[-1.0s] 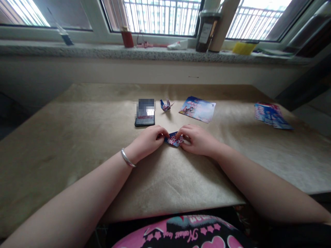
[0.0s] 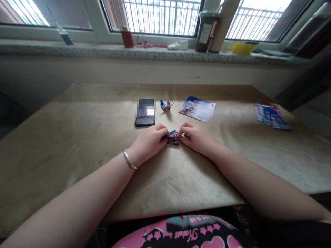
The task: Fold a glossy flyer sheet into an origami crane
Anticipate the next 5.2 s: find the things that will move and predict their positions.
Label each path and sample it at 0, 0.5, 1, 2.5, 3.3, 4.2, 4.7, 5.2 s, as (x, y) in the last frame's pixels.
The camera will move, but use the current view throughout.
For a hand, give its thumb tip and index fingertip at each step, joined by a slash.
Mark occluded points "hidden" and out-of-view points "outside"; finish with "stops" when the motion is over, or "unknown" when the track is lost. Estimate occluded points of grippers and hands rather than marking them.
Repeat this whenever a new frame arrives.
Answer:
left hand: (166, 139)/(169, 138) (165, 139)/(169, 141) (168, 142)/(175, 141) (168, 142)/(171, 140) (171, 133)/(172, 131) (167, 125)/(172, 131) (171, 133)/(174, 132) (172, 136)/(176, 132)
right hand: (180, 138)/(178, 138) (181, 138)/(180, 139) (183, 138)/(179, 141) (181, 137)/(178, 138) (180, 138)/(178, 136) (179, 139)/(179, 138) (178, 136)/(178, 132) (179, 135)/(173, 128)

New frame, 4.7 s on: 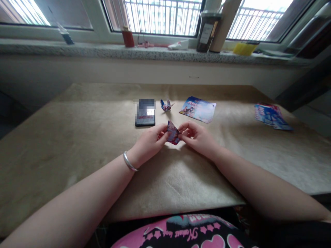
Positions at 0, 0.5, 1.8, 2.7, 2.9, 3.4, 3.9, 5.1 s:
partly folded glossy flyer: (173, 134) (174, 134) (175, 126) (175, 130) (175, 131) (174, 134) (174, 135) (172, 130)
left hand: (171, 133)/(174, 132) (173, 137)/(176, 132) (173, 133)/(171, 125) (173, 133)/(175, 123) (174, 135)/(175, 125) (176, 135)/(176, 130) (176, 134)/(176, 135) (174, 129)/(171, 131)
right hand: (178, 137)/(179, 133) (180, 136)/(174, 129) (176, 132)/(180, 124) (177, 130)/(181, 133) (175, 131)/(181, 133) (174, 132)/(182, 132) (174, 133)/(178, 130) (174, 135)/(179, 137)

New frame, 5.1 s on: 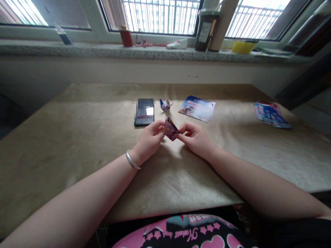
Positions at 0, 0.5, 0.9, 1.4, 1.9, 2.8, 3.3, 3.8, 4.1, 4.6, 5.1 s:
left hand: (173, 129)/(171, 131) (174, 128)/(170, 130) (174, 129)/(173, 128) (173, 130)/(174, 129) (174, 134)/(173, 132) (171, 128)/(166, 127) (167, 125)/(163, 125) (169, 130)/(164, 119) (173, 138)/(178, 134) (173, 143)/(181, 137) (173, 144)/(177, 136)
right hand: (174, 135)/(178, 136) (175, 134)/(179, 135) (178, 133)/(180, 133) (179, 134)/(180, 133) (176, 136)/(177, 135) (173, 137)/(175, 141) (177, 131)/(176, 137) (178, 129)/(182, 131) (181, 131)/(181, 131) (179, 131)/(173, 126) (178, 130)/(175, 124)

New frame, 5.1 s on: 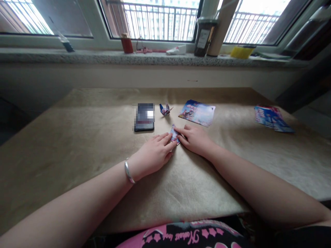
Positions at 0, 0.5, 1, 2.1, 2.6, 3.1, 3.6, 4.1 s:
left hand: (173, 151)/(177, 143) (173, 152)/(174, 137) (168, 142)/(167, 142) (169, 143)/(172, 132) (169, 141)/(171, 137) (168, 141)/(169, 140) (168, 141)/(173, 141) (168, 143)/(173, 143)
right hand: (178, 136)/(174, 129) (176, 137)/(174, 124) (177, 141)/(175, 135) (176, 143)/(175, 133) (177, 141)/(177, 140) (178, 140)/(177, 140) (179, 140)/(173, 141) (177, 140)/(173, 143)

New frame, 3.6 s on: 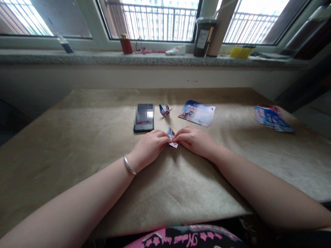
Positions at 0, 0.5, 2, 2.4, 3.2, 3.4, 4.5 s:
partly folded glossy flyer: (172, 138) (172, 143) (173, 139) (175, 145) (176, 147) (176, 147) (174, 139)
left hand: (168, 142)/(173, 143) (169, 145)/(173, 145) (170, 149)/(178, 146) (169, 145)/(170, 142) (174, 146)/(176, 144) (171, 144)/(173, 145) (170, 142)/(173, 136)
right hand: (179, 141)/(173, 143) (177, 142)/(174, 144) (180, 142)/(175, 134) (179, 143)/(170, 139) (178, 145)/(173, 139) (178, 144)/(175, 140) (180, 138)/(178, 138)

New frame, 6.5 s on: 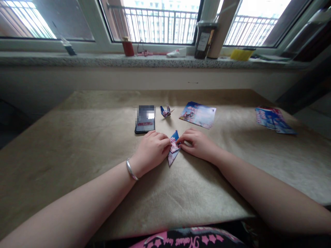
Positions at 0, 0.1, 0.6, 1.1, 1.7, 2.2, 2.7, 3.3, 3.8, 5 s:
left hand: (171, 147)/(171, 148) (171, 146)/(170, 145) (171, 146)/(172, 141) (173, 148)/(175, 137) (172, 147)/(177, 137) (172, 147)/(174, 138) (173, 147)/(171, 144) (170, 146)/(171, 145) (171, 147)/(174, 148) (167, 148)/(169, 149)
right hand: (180, 145)/(176, 145) (179, 145)/(176, 145) (179, 146)/(177, 135) (179, 145)/(177, 133) (180, 146)/(179, 131) (179, 145)/(177, 129) (179, 146)/(178, 130) (179, 143)/(178, 143) (179, 146)/(176, 147) (180, 148)/(182, 147)

